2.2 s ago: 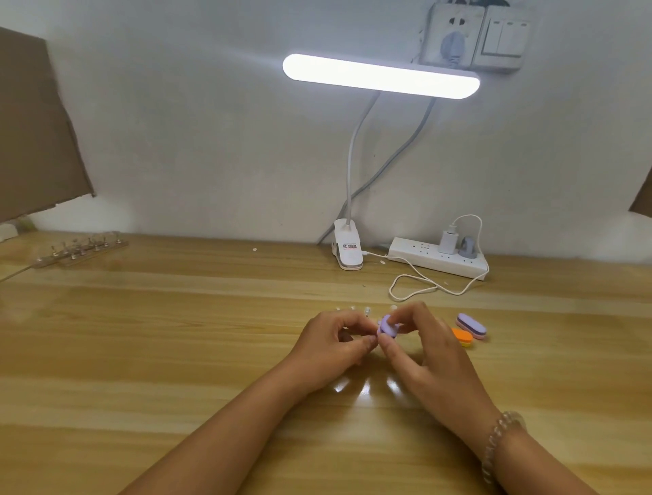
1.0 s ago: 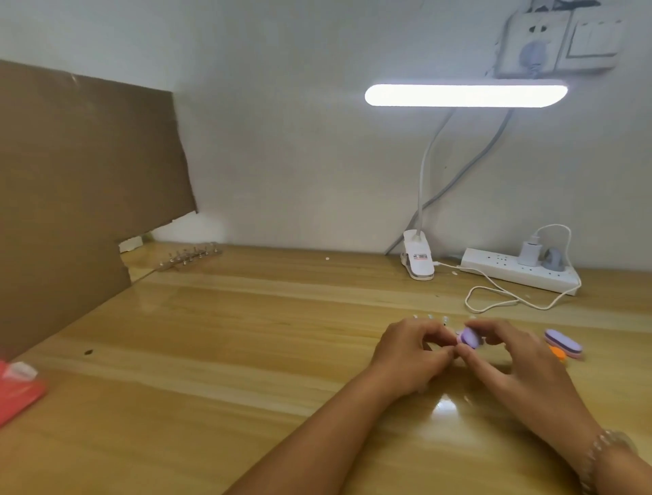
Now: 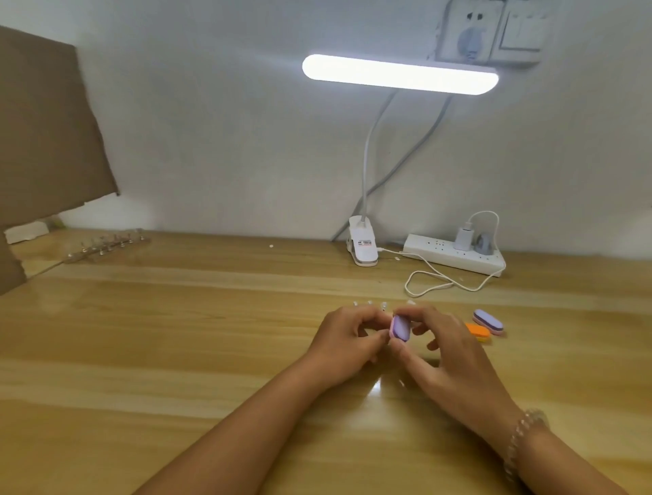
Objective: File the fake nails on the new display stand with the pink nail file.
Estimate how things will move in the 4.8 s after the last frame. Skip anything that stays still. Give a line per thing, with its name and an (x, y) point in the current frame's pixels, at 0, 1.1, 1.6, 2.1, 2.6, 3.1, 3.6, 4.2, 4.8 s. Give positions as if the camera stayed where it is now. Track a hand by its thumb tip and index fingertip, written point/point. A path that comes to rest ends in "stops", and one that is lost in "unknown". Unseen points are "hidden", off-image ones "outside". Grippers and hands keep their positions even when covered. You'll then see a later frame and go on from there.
right hand: (392, 346)/(391, 319) (393, 343)/(405, 331) (398, 333)/(412, 325) (398, 334)/(412, 327) (397, 333)/(411, 329) (395, 334)/(409, 329) (398, 333)/(406, 328) (397, 330)/(405, 327) (393, 334)/(401, 320)

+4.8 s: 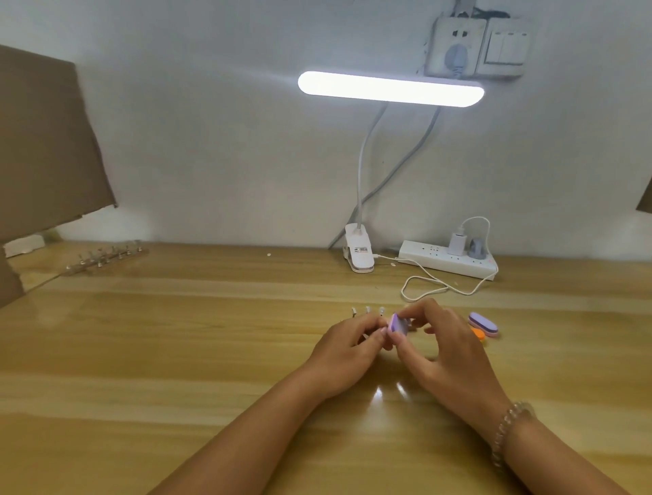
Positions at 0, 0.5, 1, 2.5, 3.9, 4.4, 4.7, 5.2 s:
purple and pink oval nail buffer: (397, 325) (400, 319) (414, 311) (410, 316) (400, 324) (408, 321) (412, 325) (392, 334)
fake nail on metal holder peg: hidden (388, 326) (391, 329) (391, 325) (386, 330) (391, 331) (396, 336) hidden
left hand: (386, 329)/(399, 341) (391, 329)/(400, 343) (384, 331)/(400, 336) (384, 329)/(397, 329) (386, 335)/(398, 339) (389, 339)/(401, 341) (392, 341)/(398, 343) (382, 340)/(396, 338)
right hand: (391, 338)/(398, 324) (390, 334)/(402, 316) (402, 326)/(418, 309) (400, 326)/(414, 309) (391, 339)/(404, 318) (400, 336)/(410, 318) (402, 338)/(412, 320) (386, 350)/(393, 327)

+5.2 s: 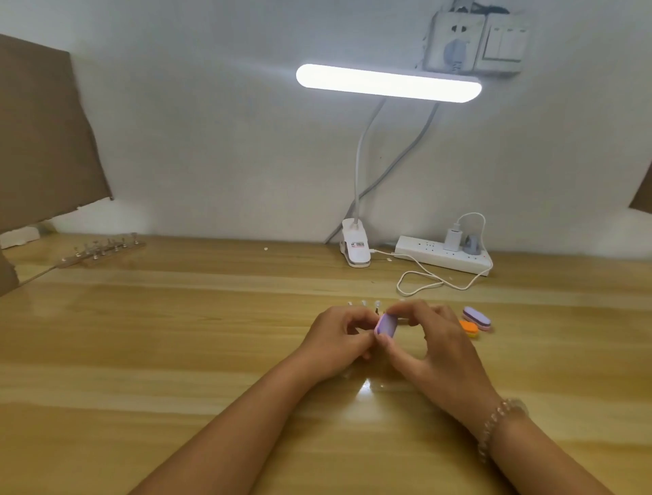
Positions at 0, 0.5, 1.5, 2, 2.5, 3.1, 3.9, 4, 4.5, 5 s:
right hand: (380, 343)/(387, 321) (384, 334)/(391, 314) (383, 332)/(388, 312) (382, 337)/(388, 321) (383, 331)/(394, 319) (384, 332)/(394, 321) (387, 325)/(403, 318) (380, 335)/(398, 326) (381, 322)/(393, 312) (380, 337)/(396, 317)

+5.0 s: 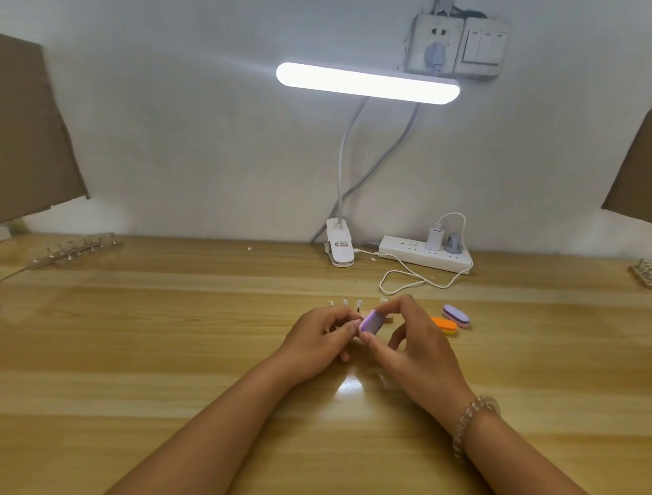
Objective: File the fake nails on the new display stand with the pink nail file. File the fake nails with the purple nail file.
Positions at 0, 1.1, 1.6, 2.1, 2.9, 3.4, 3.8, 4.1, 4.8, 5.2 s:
purple and pink oval nail buffer: (372, 324) (371, 322) (382, 312) (380, 318) (392, 326) (399, 331) (397, 329) (410, 324) (411, 327) (398, 331)
fake nail on metal holder peg: hidden hidden (366, 320) (365, 324) (366, 323) (371, 316) (378, 318) (400, 313) (393, 319) (369, 310)
fake nail on metal holder peg: (359, 306) (359, 306) (359, 306) (359, 306) (359, 306) (359, 306) (359, 306) (359, 306) (359, 306) (370, 322)
left hand: (356, 322)/(368, 333) (359, 319)/(372, 330) (362, 323)/(372, 329) (360, 326)/(368, 328) (362, 325)/(367, 326) (370, 328)/(370, 324) (368, 323)/(369, 320) (336, 324)/(321, 290) (344, 330)/(354, 315) (341, 323)/(343, 302)
right hand: (360, 336)/(376, 316) (359, 331)/(377, 314) (370, 322)/(388, 303) (370, 319)/(381, 313) (406, 301)/(398, 304) (372, 319)/(376, 321) (364, 322)/(367, 314) (385, 314)/(386, 304) (390, 319)/(388, 309) (367, 326)/(370, 312)

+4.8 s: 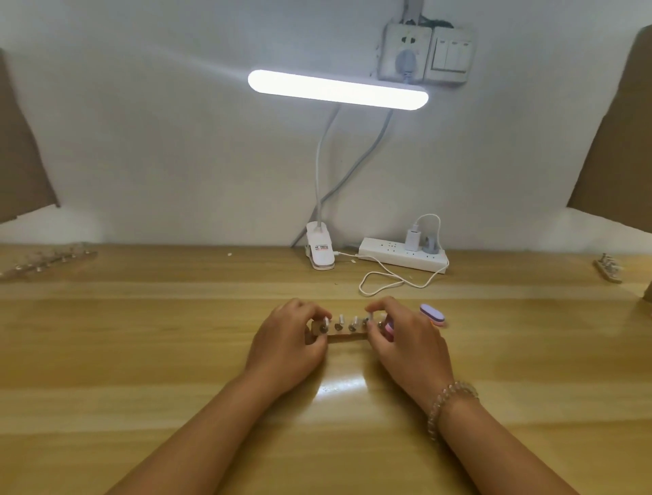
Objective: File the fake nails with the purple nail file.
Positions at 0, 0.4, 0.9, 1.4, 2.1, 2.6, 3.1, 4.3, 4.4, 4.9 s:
purple and pink oval nail buffer: (388, 328) (375, 332) (377, 334) (376, 330) (383, 328) (363, 322) (343, 331) (341, 346) (348, 336) (347, 340)
fake nail on metal holder peg: (368, 320) (348, 311) stops
fake nail on metal holder peg: (354, 324) (346, 324) (334, 326) (343, 321) (337, 326) (338, 326) (332, 326) hidden hidden hidden
left hand: (323, 333)/(333, 317) (320, 326)/(323, 305) (334, 328)/(327, 304) (354, 337)/(348, 328) (341, 331)/(344, 334) (336, 328)/(347, 329) (330, 335)/(342, 337) (336, 342)/(346, 346) stops
right hand: (368, 320)/(366, 311) (345, 328)/(349, 314) (344, 332)/(347, 323) (347, 324)/(347, 314) (375, 341)/(374, 321) (357, 339)/(356, 307) (328, 347)/(348, 328) (326, 362)/(356, 343) (330, 355)/(362, 339) (332, 358)/(363, 342)

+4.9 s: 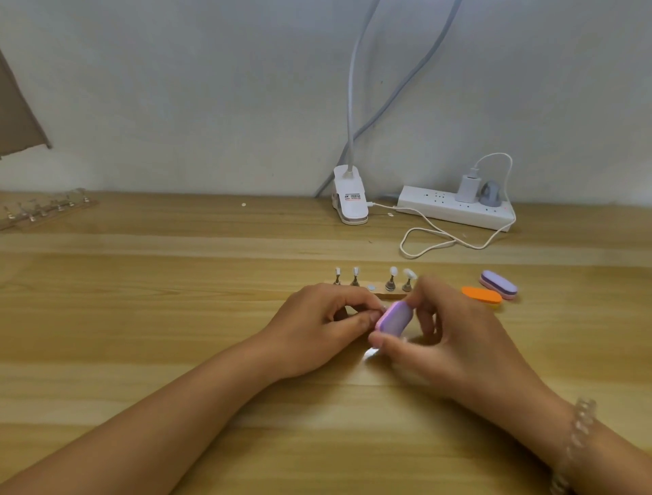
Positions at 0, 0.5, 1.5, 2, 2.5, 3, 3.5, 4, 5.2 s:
purple and pink oval nail buffer: (394, 319) (390, 320) (391, 315) (385, 330) (399, 301) (390, 307) (393, 301) (388, 310) (402, 296)
fake nail on metal holder peg: hidden (382, 307) hidden hidden (376, 293) (381, 298) (380, 299) hidden (384, 304)
left hand: (377, 316)/(389, 325) (378, 316)/(389, 325) (374, 318)/(391, 318) (372, 328)/(393, 327) (370, 301)/(376, 313) (372, 304)/(386, 317) (380, 308)/(388, 327) (375, 311)/(383, 332) (383, 310)/(396, 323)
right hand: (373, 344)/(415, 323) (369, 340)/(399, 323) (376, 338)/(393, 310) (369, 353)/(394, 325) (388, 321)/(392, 284) (379, 330)/(399, 314) (385, 327)/(404, 301) (382, 332)/(384, 295) (389, 313)/(399, 289)

